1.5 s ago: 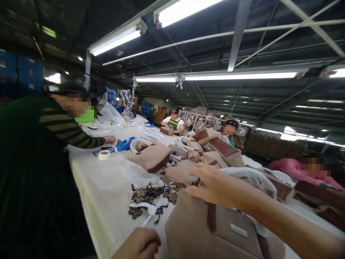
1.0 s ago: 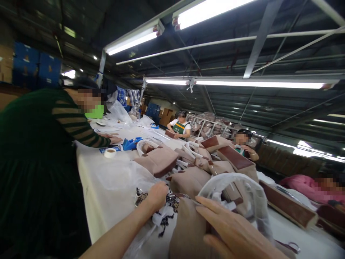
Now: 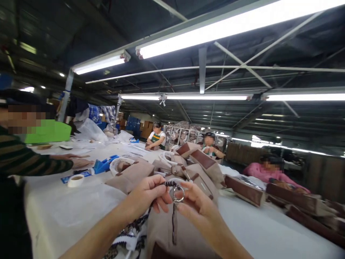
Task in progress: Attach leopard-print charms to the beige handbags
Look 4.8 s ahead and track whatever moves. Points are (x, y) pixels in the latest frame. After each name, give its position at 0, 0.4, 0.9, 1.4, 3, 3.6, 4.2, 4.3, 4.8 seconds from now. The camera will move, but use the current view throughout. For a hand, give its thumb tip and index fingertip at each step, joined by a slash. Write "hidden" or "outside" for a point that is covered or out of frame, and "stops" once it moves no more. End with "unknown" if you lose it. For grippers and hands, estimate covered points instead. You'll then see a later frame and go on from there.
leopard-print charm with ring and braided cord: (175, 205) (213, 255) outside outside outside (218, 227) (223, 232) (221, 226) (218, 237)
left hand: (170, 188)/(168, 193) (194, 217)/(193, 227) (212, 247)/(227, 254) (215, 258)/outside (219, 251)/(204, 252) (211, 219)/(203, 221) (217, 220)/(214, 233) (215, 214)/(212, 226) (220, 224)/(209, 233)
right hand: (179, 205)/(176, 192) (214, 240)/(205, 235) (230, 248)/outside outside unknown

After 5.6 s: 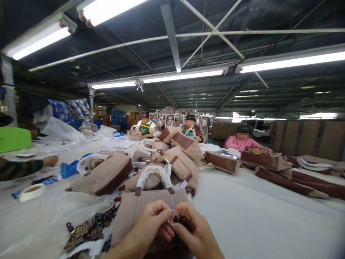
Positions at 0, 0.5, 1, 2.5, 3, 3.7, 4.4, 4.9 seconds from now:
beige handbag with white-wrapped handles: (150, 216) (150, 216) (150, 216) (159, 215) (146, 237) outside outside outside
leopard-print charm with ring and braided cord: (179, 220) (177, 226) (179, 221) (180, 224) (179, 221) (184, 227) (177, 227) (176, 225)
left hand: (177, 209)/(171, 219) (171, 207)/(169, 219) (176, 206)/(173, 218) (176, 172)/(175, 175) (177, 209)/(180, 201) (175, 223)/(179, 220) (179, 206)/(180, 211) (175, 204)/(177, 210)
right hand: (176, 225)/(175, 213) (181, 229)/(181, 233) (178, 224)/(176, 218) (176, 229)/(177, 224) (173, 222)/(173, 220) (176, 230)/(178, 227) (177, 234)/(176, 236) (178, 232)/(174, 233)

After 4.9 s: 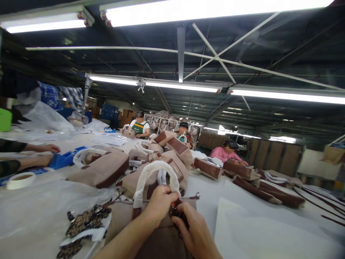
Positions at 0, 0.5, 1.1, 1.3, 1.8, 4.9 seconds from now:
beige handbag with white-wrapped handles: (154, 234) (152, 239) (149, 236) (149, 237) (148, 237) (137, 216)
leopard-print charm with ring and braided cord: (177, 212) (176, 213) (178, 214) (174, 216) (174, 210) (140, 191)
left hand: (179, 195)/(180, 200) (178, 195)/(179, 199) (173, 188)/(174, 194) (174, 191)/(175, 196) (172, 191)/(173, 194) (97, 214)/(100, 224)
right hand: (178, 218)/(176, 218) (175, 215)/(173, 216) (179, 209)/(178, 209) (172, 212)/(171, 214) (171, 208)/(170, 208) (155, 189)/(150, 195)

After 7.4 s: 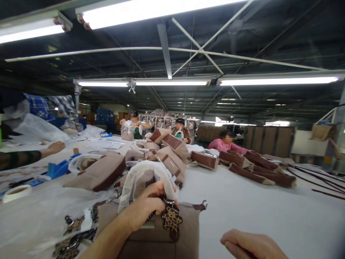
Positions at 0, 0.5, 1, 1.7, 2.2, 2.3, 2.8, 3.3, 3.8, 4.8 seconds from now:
beige handbag with white-wrapped handles: (151, 232) (149, 235) (148, 233) (147, 233) (148, 232) (149, 231) (145, 232) (145, 226) (146, 228) (145, 234)
leopard-print charm with ring and braided cord: (171, 217) (172, 218) (171, 216) (173, 214) (176, 216) (176, 216) (167, 213) (170, 210) (172, 216) (174, 231)
left hand: (160, 214)/(175, 198) (165, 213)/(175, 193) (166, 211)/(174, 195) (167, 206)/(175, 203) (171, 204)/(174, 204) (172, 203)/(175, 203) (162, 219)/(172, 202) (160, 204)/(169, 192) (158, 204)/(165, 191) (162, 212)/(165, 204)

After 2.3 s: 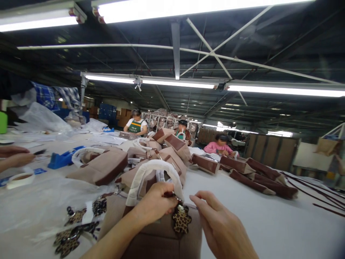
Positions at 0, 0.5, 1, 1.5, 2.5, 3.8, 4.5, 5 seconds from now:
beige handbag with white-wrapped handles: (154, 230) (151, 231) (150, 225) (151, 226) (150, 233) (146, 235) (145, 228) (146, 224)
leopard-print charm with ring and braided cord: (181, 218) (173, 214) (176, 211) (177, 217) (179, 232) (174, 225) (174, 219) (176, 219)
left hand: (178, 204)/(181, 205) (168, 219)/(179, 203) (166, 204)/(174, 192) (163, 204)/(170, 191) (167, 213)/(170, 204) (175, 202)/(174, 197) (166, 200)/(168, 196) (173, 200)/(172, 187)
right hand: (207, 211)/(190, 198) (177, 214)/(172, 211) (178, 212)/(179, 224) (182, 210)/(187, 225) (179, 210)/(177, 197) (175, 201)/(178, 201) (173, 198)/(177, 196) (173, 196)/(176, 193)

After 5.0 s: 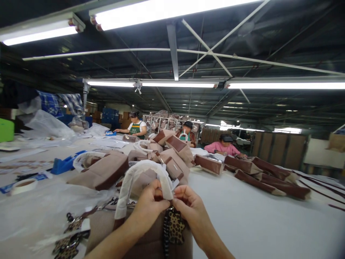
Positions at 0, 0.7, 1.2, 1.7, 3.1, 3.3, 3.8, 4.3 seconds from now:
beige handbag with white-wrapped handles: (143, 232) (143, 232) (142, 228) (142, 224) stops
leopard-print charm with ring and braided cord: (175, 225) (173, 223) (169, 220) (167, 218) (169, 216) (168, 214) (164, 210) (162, 209)
left hand: (172, 205)/(171, 191) (164, 210)/(169, 193) (165, 199)/(165, 189) (165, 198)/(164, 189) (165, 193)/(163, 186) (166, 193)/(164, 185) (165, 190)/(163, 183) (164, 191)/(161, 185)
right hand: (172, 200)/(175, 197) (173, 206)/(174, 197) (170, 201)/(168, 200) (170, 196)/(164, 203) (170, 192)/(172, 188) (168, 196)/(170, 192) (168, 193)/(163, 197) (168, 192)/(166, 198)

